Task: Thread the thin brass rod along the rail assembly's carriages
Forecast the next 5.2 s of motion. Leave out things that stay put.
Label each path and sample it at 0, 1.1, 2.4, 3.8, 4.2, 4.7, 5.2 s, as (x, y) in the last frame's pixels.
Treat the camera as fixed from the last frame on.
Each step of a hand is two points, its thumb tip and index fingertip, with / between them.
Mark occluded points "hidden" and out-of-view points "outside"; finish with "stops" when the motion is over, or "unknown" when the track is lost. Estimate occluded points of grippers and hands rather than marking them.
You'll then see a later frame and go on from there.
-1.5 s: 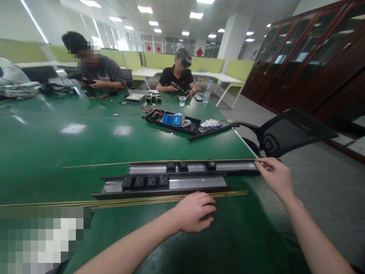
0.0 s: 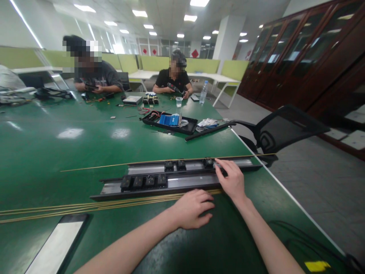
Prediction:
right hand: (218, 167)/(214, 160) (212, 169)/(209, 155) (215, 164)/(211, 158) (216, 165)/(209, 153) (216, 167)/(210, 153) (215, 163)/(209, 153) (216, 159)/(210, 154)

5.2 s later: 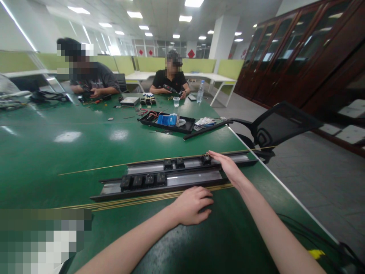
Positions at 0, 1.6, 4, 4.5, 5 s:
right hand: (213, 156)/(208, 152) (211, 154)/(209, 157) (214, 154)/(213, 157) (215, 154)/(214, 157) (219, 154)/(219, 156)

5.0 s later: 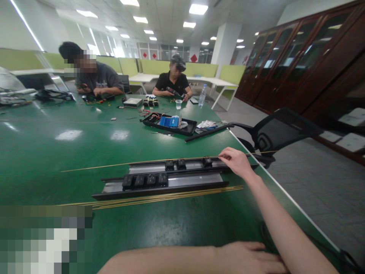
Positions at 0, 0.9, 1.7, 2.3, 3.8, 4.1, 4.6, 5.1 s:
left hand: outside (188, 167)/(188, 159) (186, 167)/(187, 157) (224, 198)/(223, 177) (218, 194)/(221, 178) stops
right hand: (220, 157)/(220, 159) (221, 157)/(220, 159) (223, 156)/(223, 159) (224, 156)/(224, 158) (229, 156)/(229, 158) (231, 156)/(231, 157) (236, 156)/(236, 157) (241, 155)/(241, 157)

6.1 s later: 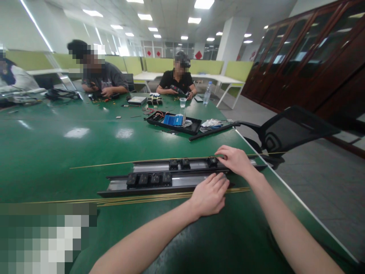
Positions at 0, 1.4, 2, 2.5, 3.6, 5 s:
left hand: (226, 198)/(229, 181) (230, 205)/(236, 192) (229, 202)/(233, 192) (229, 202)/(234, 198) (229, 203)/(232, 199) (229, 203)/(232, 200)

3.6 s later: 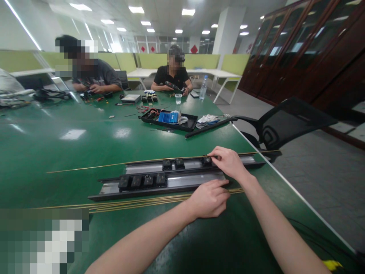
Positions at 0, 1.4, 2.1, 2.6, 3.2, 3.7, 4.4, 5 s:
right hand: (213, 156)/(208, 158) (214, 156)/(212, 158) (216, 156)/(213, 158) (218, 156)/(216, 157) (219, 155)/(218, 156) (220, 155)/(219, 156) (223, 155)/(222, 156) (224, 155)/(223, 156)

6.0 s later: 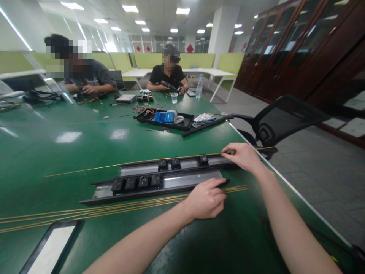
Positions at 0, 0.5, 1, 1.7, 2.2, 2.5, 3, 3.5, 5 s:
right hand: (223, 153)/(223, 154) (225, 153)/(223, 154) (226, 153)/(225, 153) (229, 153)/(228, 153) (231, 153)/(230, 153) (232, 153)/(231, 153) (233, 153)/(232, 152) (234, 153)/(234, 153) (236, 152)/(238, 151)

